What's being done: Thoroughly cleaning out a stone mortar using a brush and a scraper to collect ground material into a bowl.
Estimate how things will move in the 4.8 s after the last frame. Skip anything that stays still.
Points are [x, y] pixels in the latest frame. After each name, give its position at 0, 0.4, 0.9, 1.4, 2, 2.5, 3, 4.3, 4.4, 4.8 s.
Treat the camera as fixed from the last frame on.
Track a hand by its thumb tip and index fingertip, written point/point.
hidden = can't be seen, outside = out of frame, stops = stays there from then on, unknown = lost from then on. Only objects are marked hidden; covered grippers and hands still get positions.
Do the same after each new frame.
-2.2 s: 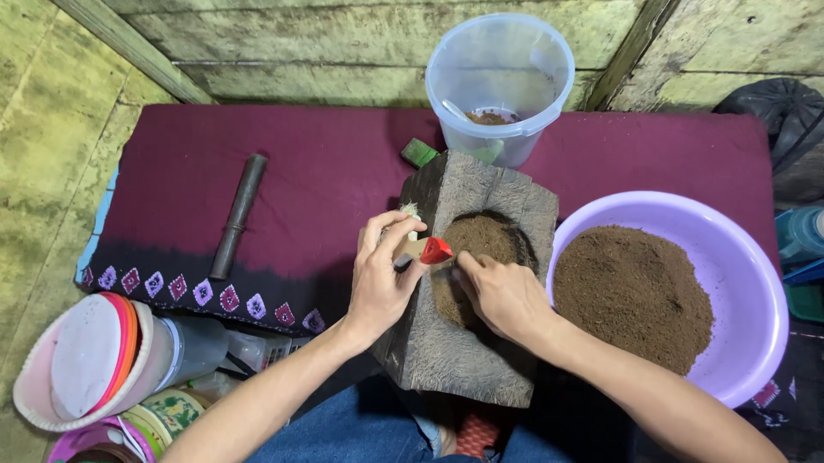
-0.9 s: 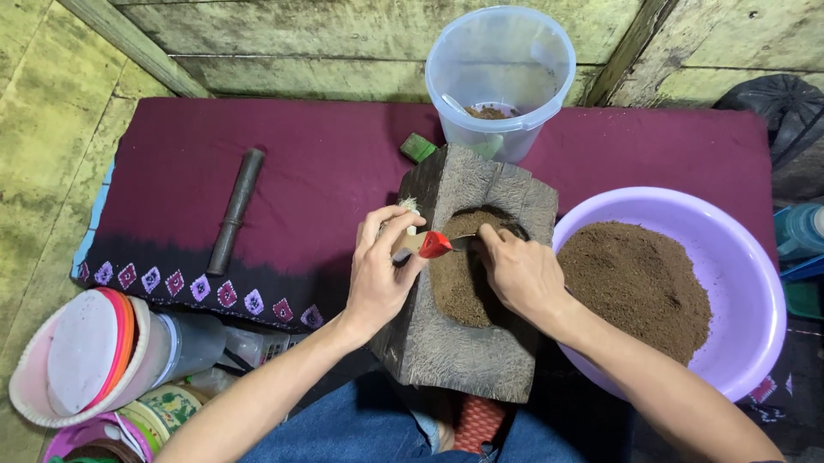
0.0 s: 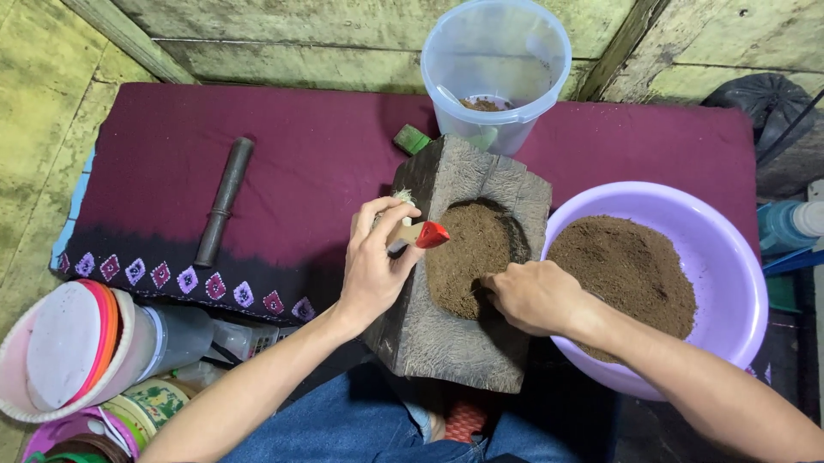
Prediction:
paintbrush with red-tipped wooden handle: [407, 229] [389, 228] [474, 330] [511, 300] [458, 266] [413, 247] [414, 254] [419, 254] [421, 253] [419, 242]
metal spoon: [492, 283] [490, 285] [514, 270] [620, 283] [600, 262] [460, 256] [495, 281] [491, 280] [486, 287] [479, 294]
left hand: [426, 238]/[418, 216] [422, 237]/[409, 206] [483, 357]/[511, 320] [477, 309]/[517, 297] [406, 254]/[464, 221] [396, 266]/[426, 216] [397, 277]/[430, 229] [405, 275]/[431, 231] [404, 271]/[431, 225] [433, 259]/[441, 216]
right hand: [497, 297]/[504, 296] [491, 306]/[503, 301] [525, 290]/[521, 283] [610, 284]/[625, 297] [606, 276]/[601, 256] [463, 257]/[466, 262] [506, 286]/[488, 285] [505, 293]/[523, 300] [500, 295]/[517, 299] [482, 302]/[503, 300]

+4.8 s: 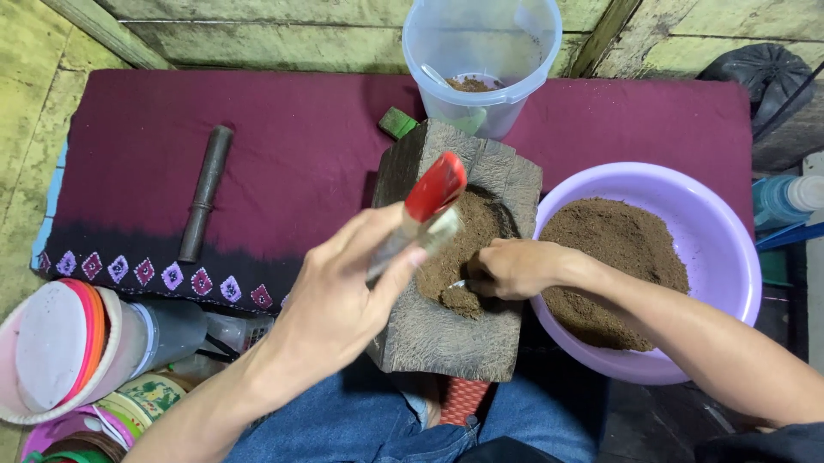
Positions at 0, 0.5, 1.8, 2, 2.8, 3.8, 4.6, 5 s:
paintbrush with red-tipped wooden handle: [399, 239] [501, 306] [401, 224] [396, 228] [394, 233] stops
metal spoon: [469, 283] [544, 250] [494, 207] [481, 199] [469, 238] [473, 215] [479, 207] [481, 264]
left hand: [414, 256]/[422, 211] [494, 326]/[498, 310] [388, 244]/[409, 196] [383, 247]/[405, 200] [383, 252]/[405, 209] stops
right hand: [472, 292]/[493, 289] [543, 253]/[556, 266] [510, 215]/[497, 198] [494, 207]/[483, 189] [482, 252]/[478, 244] [494, 227]/[481, 217] [486, 214]/[489, 212] [499, 269]/[487, 269]

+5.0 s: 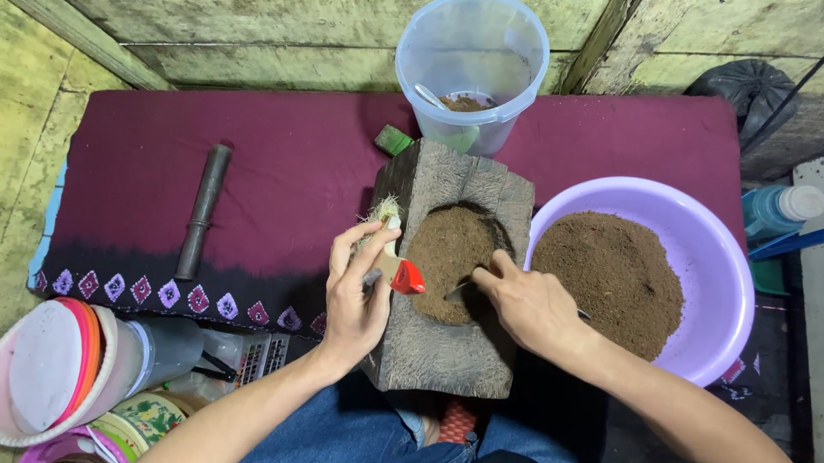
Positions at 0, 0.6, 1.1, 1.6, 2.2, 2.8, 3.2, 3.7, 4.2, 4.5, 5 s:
paintbrush with red-tipped wooden handle: [386, 258] [388, 259] [388, 259] [388, 259] [388, 259] [387, 258] [388, 258] [388, 258] [390, 257] [370, 242] [492, 317]
metal spoon: [476, 280] [482, 282] [474, 291] [471, 295] [467, 296] [464, 298] [462, 298] [458, 297] [450, 297] [459, 295] [589, 285]
left hand: [377, 274]/[397, 233] [379, 271]/[398, 233] [379, 272]/[398, 234] [379, 273]/[397, 233] [379, 275]/[398, 233] [380, 273]/[398, 233] [380, 274]/[397, 232] [379, 274]/[399, 232] [381, 271]/[398, 229] [376, 246]/[381, 211] [482, 343]/[500, 312]
right hand: [494, 285]/[483, 286] [506, 286]/[497, 284] [490, 292]/[483, 288] [486, 298]/[480, 291] [476, 303]/[475, 294] [478, 304]/[471, 292] [476, 310]/[472, 298] [464, 305]/[464, 297] [457, 304]/[464, 311] [468, 309]/[465, 314] [590, 291]/[598, 308]

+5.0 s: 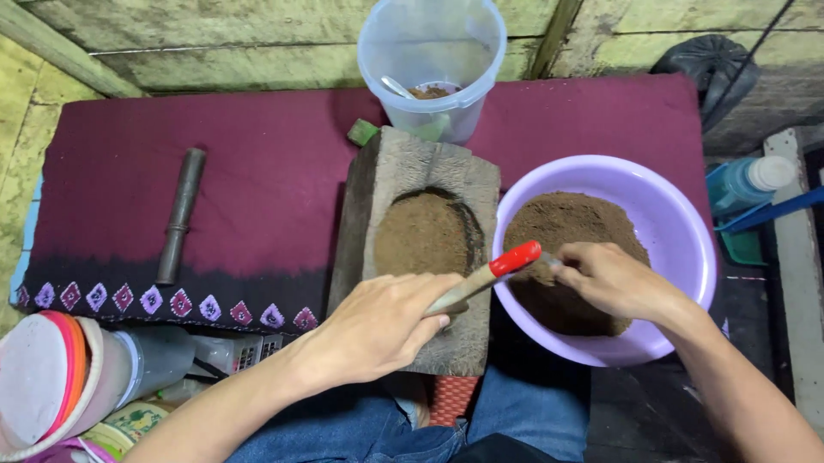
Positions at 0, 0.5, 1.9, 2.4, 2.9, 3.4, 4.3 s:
paintbrush with red-tipped wooden handle: [451, 296] [434, 248] [356, 232] [356, 229] [359, 231] stops
metal spoon: [554, 262] [607, 259] [416, 272] [419, 232] [421, 233] [430, 262] [434, 203]
left hand: [441, 321]/[459, 290] [440, 256]/[453, 226] [357, 246]/[360, 220] [358, 246]/[360, 218] [361, 245]/[361, 219] stops
right hand: [554, 268]/[564, 284] [626, 276]/[613, 256] [436, 278]/[431, 279] [430, 250]/[433, 245] [433, 248]/[436, 240] [445, 272]/[446, 264] [444, 214]/[454, 209]

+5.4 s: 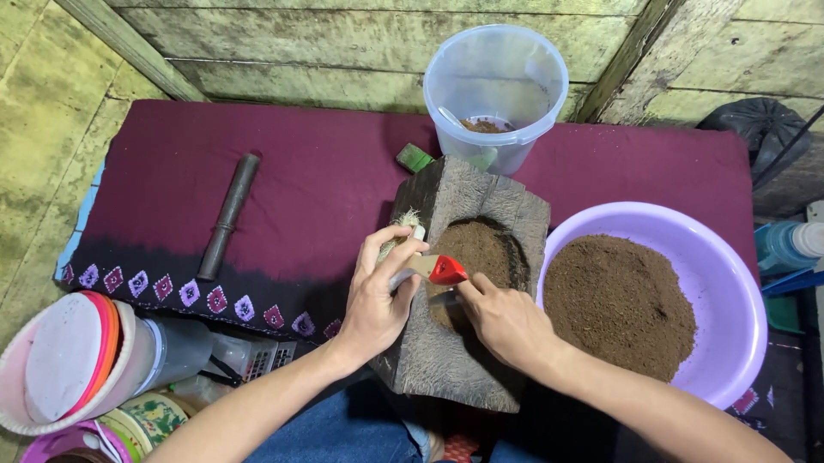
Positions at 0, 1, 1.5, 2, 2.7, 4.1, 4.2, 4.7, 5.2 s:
metal spoon: [456, 292] [459, 276] [463, 302] [452, 247] [470, 239] [463, 259] [456, 256] [481, 301] [471, 299]
right hand: [468, 302]/[469, 299] [467, 287]/[467, 279] [484, 313]/[477, 310] [459, 272]/[462, 271] [469, 250]/[478, 252] [468, 274]/[474, 268] [463, 271]/[468, 268] [504, 297]/[494, 297] [486, 303]/[485, 303]

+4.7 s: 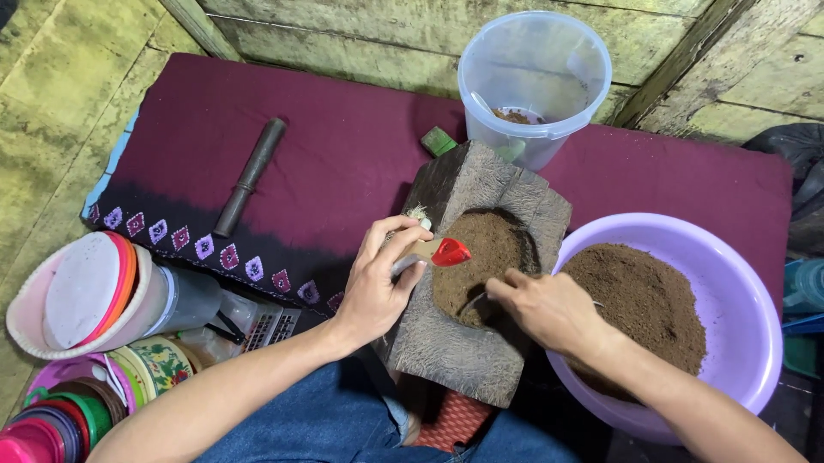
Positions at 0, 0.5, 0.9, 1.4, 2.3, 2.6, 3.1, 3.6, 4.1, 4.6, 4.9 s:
paintbrush with red-tipped wooden handle: [422, 247] [422, 246] [422, 246] [421, 245] [441, 264] [512, 334] [487, 242] [426, 237] [432, 254] stops
metal spoon: [487, 295] [477, 291] [468, 277] [476, 275] [556, 296] [566, 295] [539, 269] [476, 280] [508, 261] [504, 281] [502, 290]
left hand: [425, 259]/[431, 237] [426, 257]/[431, 237] [425, 258]/[430, 238] [422, 261]/[430, 239] [457, 284]/[452, 249] [508, 353]/[512, 335] [497, 262]/[495, 234] [420, 252]/[435, 231] [429, 270]/[440, 253] stops
right hand: [511, 294]/[501, 293] [491, 297]/[490, 297] [484, 283]/[484, 286] [489, 282]/[490, 281] [559, 308]/[561, 306] [568, 309]/[566, 300] [546, 286]/[545, 271] [495, 287]/[484, 286] [524, 273]/[524, 269] [533, 295]/[515, 286] [526, 298]/[517, 294]

